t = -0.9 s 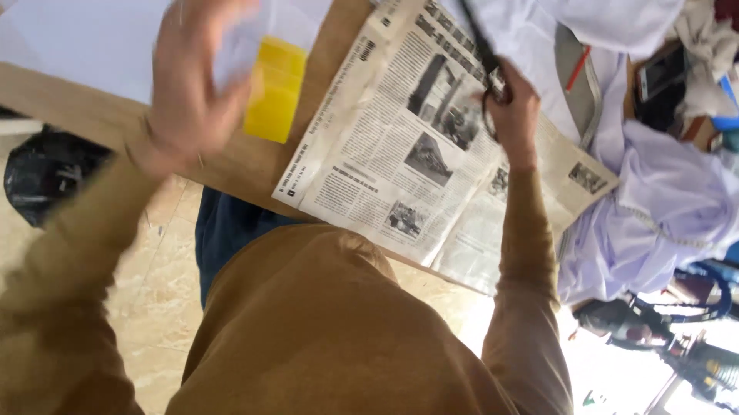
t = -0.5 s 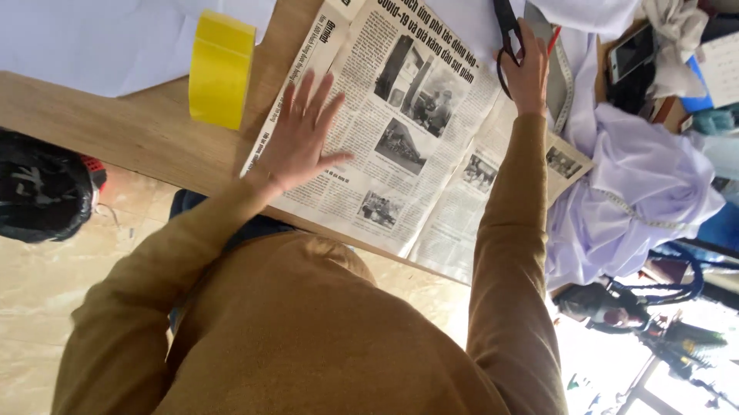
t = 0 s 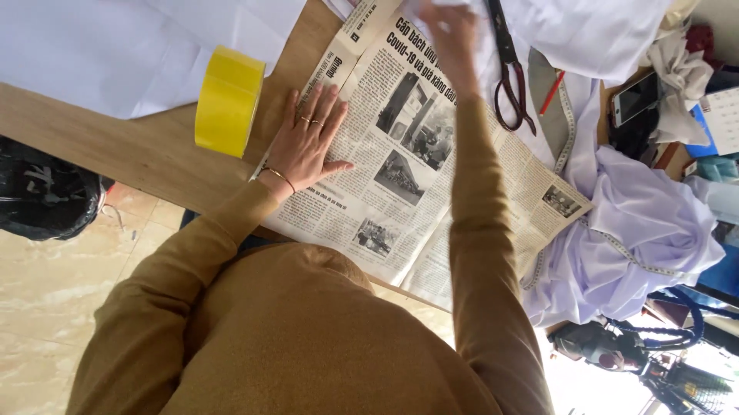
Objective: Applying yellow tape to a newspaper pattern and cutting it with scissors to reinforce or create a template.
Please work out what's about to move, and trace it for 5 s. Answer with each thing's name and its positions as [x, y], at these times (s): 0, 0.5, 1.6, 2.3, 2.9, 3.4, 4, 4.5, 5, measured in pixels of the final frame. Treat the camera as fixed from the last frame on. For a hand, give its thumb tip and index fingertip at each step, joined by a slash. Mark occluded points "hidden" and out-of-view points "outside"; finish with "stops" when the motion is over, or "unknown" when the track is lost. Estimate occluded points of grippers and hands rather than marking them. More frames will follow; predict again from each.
small piece of clear tape: hidden hidden [374, 186] [351, 111] [344, 103] hidden hidden hidden hidden
left hand: [356, 168]/[347, 100] [352, 172]/[346, 109] [365, 210]/[340, 121] [342, 146]/[338, 126] [343, 146]/[338, 125] [340, 148]/[338, 132] [358, 145]/[359, 99] [356, 139]/[355, 93] [363, 148]/[355, 96]
right hand: [422, 3]/[418, 26] outside/[357, 3] [359, 189]/[359, 186] [358, 102]/[358, 98] [346, 91]/[354, 86] [374, 76]/[388, 63] [594, 137]/[620, 114] [597, 128]/[624, 106] [595, 128]/[615, 106]

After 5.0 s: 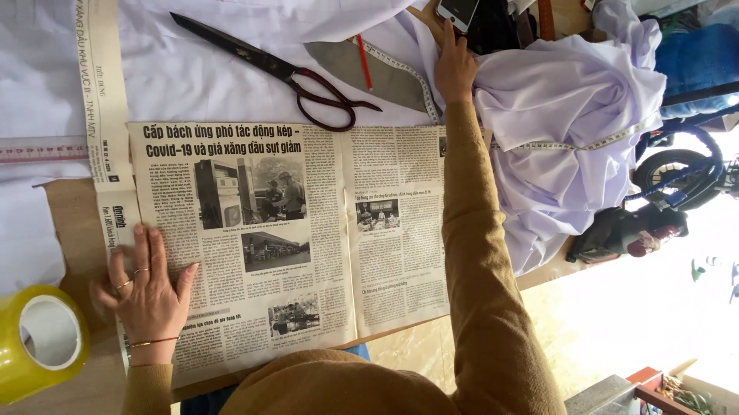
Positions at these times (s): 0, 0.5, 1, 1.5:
left hand: [198, 269]/[154, 230] [196, 264]/[157, 230] [195, 264]/[160, 229] [204, 284]/[180, 258]
right hand: [450, 49]/[450, 17] [466, 28]/outside [455, 22]/outside [233, 231]/[215, 212]

